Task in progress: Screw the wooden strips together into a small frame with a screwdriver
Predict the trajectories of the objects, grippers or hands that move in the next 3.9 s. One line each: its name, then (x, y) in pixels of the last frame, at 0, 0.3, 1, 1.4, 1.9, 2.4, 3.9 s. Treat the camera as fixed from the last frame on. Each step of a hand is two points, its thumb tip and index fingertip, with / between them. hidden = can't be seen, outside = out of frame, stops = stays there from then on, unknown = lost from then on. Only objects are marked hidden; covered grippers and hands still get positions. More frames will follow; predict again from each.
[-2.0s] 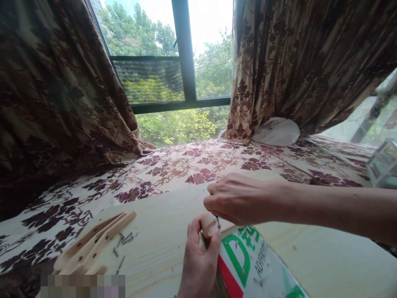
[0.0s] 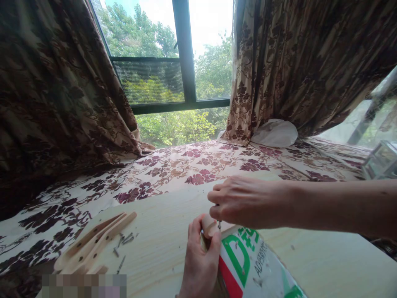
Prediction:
black-handled screwdriver: (220, 220) (222, 207) (217, 219) (217, 218) (217, 217) (218, 218) (252, 190)
curved wooden strip with two holes: (225, 227) (226, 223) (222, 233) (209, 239) (222, 233) (223, 232) (222, 220)
left hand: (220, 227)/(209, 220) (218, 227)/(211, 221) (217, 235)/(216, 230) (217, 238)/(217, 231) (218, 237)/(217, 231) (219, 236)/(216, 231) (215, 231)/(210, 219)
right hand: (223, 212)/(225, 220) (223, 202)/(226, 205) (222, 213)/(228, 218) (217, 221)/(228, 224) (220, 212)/(231, 215) (224, 213)/(232, 218) (240, 196)/(243, 205)

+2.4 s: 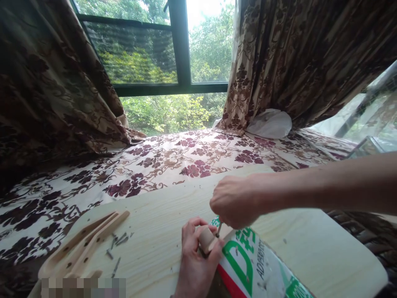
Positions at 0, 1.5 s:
black-handled screwdriver: (220, 224) (253, 191)
curved wooden strip with two holes: (223, 234) (222, 222)
left hand: (219, 240)/(216, 233) (215, 234)/(208, 220)
right hand: (226, 219)/(235, 226) (242, 199)/(242, 205)

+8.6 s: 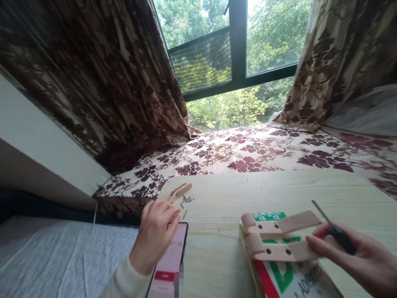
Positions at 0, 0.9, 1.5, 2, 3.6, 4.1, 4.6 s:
black-handled screwdriver: (336, 231) (335, 231) (331, 227) (326, 223) (330, 232) (326, 228) (321, 224)
curved wooden strip with two holes: (284, 252) (283, 250) (280, 246) (281, 244) (282, 247) (291, 241) (300, 241)
small metal screw: hidden hidden (237, 203) (284, 216) hidden hidden hidden
left hand: (180, 217)/(183, 215) (190, 193)/(187, 187) (237, 204)/(236, 202) (278, 219)/(288, 220) unknown
right hand: (307, 239)/(314, 244) (308, 239)/(313, 245) (307, 231)/(317, 242) (306, 230)/(315, 239) (305, 233)/(313, 246) (305, 231)/(314, 242) (307, 229)/(317, 239)

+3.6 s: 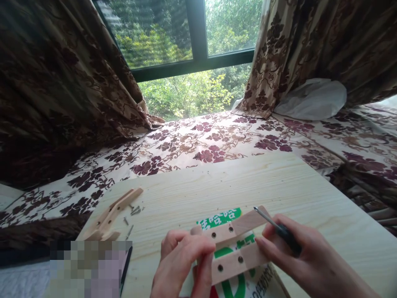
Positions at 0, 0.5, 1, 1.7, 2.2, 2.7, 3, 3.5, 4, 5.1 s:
black-handled screwdriver: (280, 232) (277, 228) (273, 226) (274, 226) (275, 226) (275, 227) (274, 226) (279, 230) (303, 291) (266, 271)
curved wooden strip with two holes: (236, 262) (244, 260) (253, 258) (254, 259) (254, 257) (253, 255) (254, 254) (255, 251) (260, 246) (252, 256)
right hand: (259, 239)/(266, 250) (259, 237)/(267, 246) (261, 236)/(270, 244) (262, 238)/(274, 247) (262, 236)/(273, 245) (263, 237)/(274, 246) (262, 237)/(271, 244) (269, 245)/(269, 228) outside (290, 267)/(297, 295)

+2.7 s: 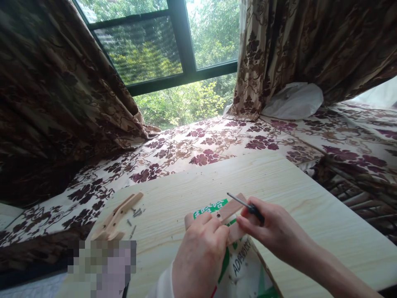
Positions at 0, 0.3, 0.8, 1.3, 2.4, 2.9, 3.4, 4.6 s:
black-handled screwdriver: (250, 209) (250, 208) (253, 211) (261, 245) (236, 235) hidden hidden hidden
curved wooden strip with two holes: (234, 233) (236, 232) (237, 230) (240, 226) (235, 234) hidden hidden hidden
left hand: (224, 236)/(227, 247) (228, 237)/(229, 248) (230, 232)/(229, 247) (229, 233)/(229, 247) (230, 231)/(230, 241) (232, 227)/(236, 235) (227, 226)/(231, 235) (228, 223)/(236, 233)
right hand: (241, 217)/(250, 224) (240, 217)/(248, 223) (245, 222)/(247, 211) (266, 255)/(262, 264) (253, 230)/(255, 246) (227, 225)/(246, 244) (241, 224)/(247, 238) (236, 228)/(244, 237)

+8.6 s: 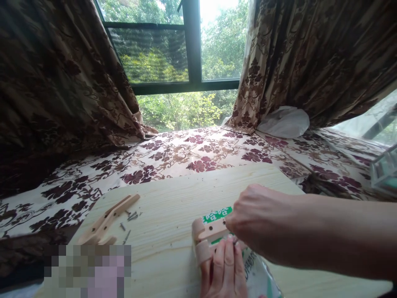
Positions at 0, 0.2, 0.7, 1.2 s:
black-handled screwdriver: (241, 235) (241, 235) (245, 228) (242, 232)
left hand: (251, 284)/(239, 248) (264, 290)/(237, 248) stops
right hand: (248, 231)/(255, 243) (251, 228)/(256, 238) (254, 227)/(258, 231) (254, 236)/(262, 241)

